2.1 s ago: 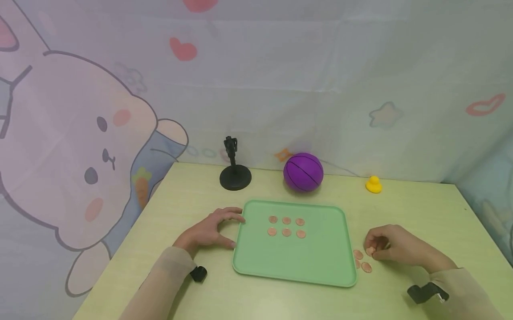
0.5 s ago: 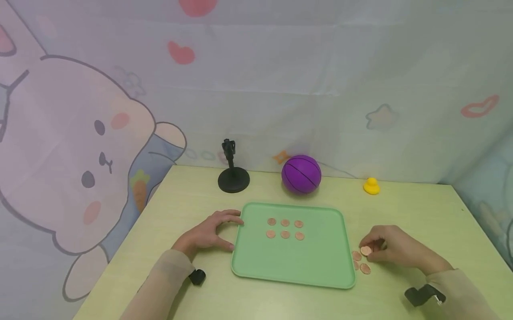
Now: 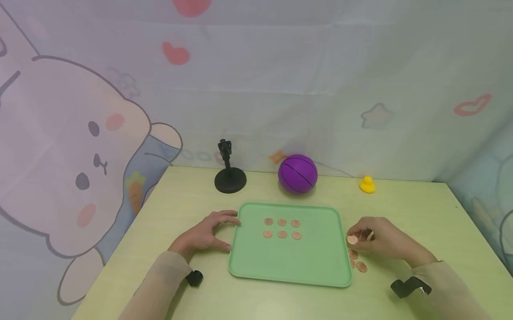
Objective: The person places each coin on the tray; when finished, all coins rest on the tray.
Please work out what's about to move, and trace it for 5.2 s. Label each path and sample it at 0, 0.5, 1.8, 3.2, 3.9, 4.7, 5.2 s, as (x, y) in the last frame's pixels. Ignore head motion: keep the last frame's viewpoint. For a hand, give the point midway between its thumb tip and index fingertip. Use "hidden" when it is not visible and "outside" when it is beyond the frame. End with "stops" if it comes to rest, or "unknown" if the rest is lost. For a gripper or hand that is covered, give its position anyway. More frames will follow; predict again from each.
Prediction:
copper coin: (352, 239) (318, 233) (270, 246) stops
right hand: (342, 236) (311, 229) (268, 243) (327, 226) (346, 244) stops

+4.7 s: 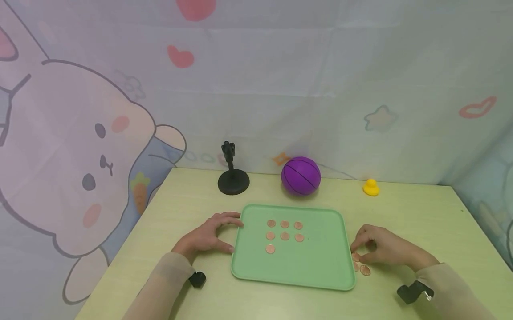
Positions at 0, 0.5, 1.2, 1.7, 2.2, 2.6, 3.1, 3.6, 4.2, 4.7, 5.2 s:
copper coin: (356, 257) (357, 257) (357, 256) (357, 256) (358, 257) (359, 255) (361, 254) (362, 249) (363, 249) (363, 247) (359, 237)
right hand: (347, 250) (347, 249) (348, 250) (348, 250) (348, 250) (349, 249) (352, 248) (352, 244) (351, 245) (351, 244) (348, 233)

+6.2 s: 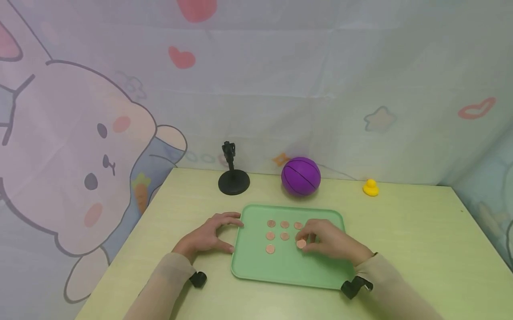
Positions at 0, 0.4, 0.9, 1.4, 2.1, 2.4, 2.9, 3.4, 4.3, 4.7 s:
copper coin: (301, 244) (290, 249) stops
right hand: (295, 240) (286, 246) (283, 246) (282, 244) (312, 229) (331, 230) (348, 239) (354, 254) (355, 257) (356, 258)

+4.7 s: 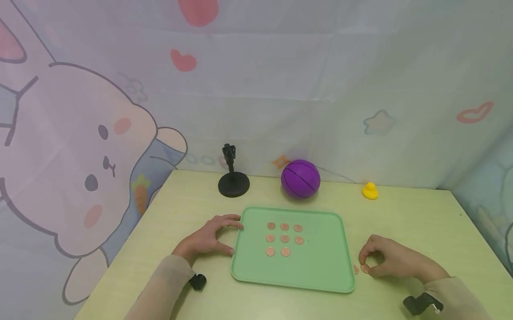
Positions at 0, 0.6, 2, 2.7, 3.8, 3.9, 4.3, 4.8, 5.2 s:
copper coin: (366, 268) (365, 268) (369, 266) (367, 258) (335, 245) (330, 245) (314, 248) (304, 251) (302, 253)
right hand: (355, 261) (356, 261) (359, 260) (355, 253) (327, 243) (322, 242) (307, 244) (298, 246) (296, 247)

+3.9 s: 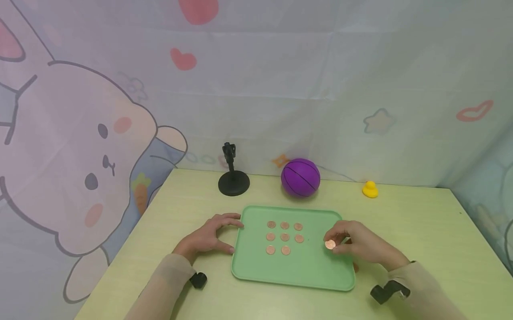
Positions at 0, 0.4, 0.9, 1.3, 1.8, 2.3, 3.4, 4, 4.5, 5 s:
copper coin: (330, 244) (314, 247) (304, 250) (302, 252) stops
right hand: (322, 240) (307, 242) (298, 245) (296, 245) (296, 246) (296, 246) (342, 241) (346, 254) stops

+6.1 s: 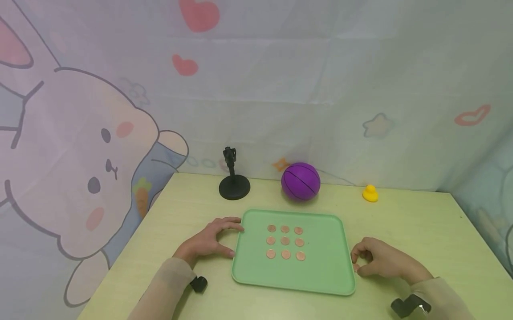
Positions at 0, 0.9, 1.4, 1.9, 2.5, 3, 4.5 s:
copper coin: (357, 268) (362, 264) (364, 260) (357, 252) (330, 252) (306, 255) (271, 271)
right hand: (347, 261) (351, 258) (353, 253) (345, 244) (322, 248) (299, 250) (268, 265)

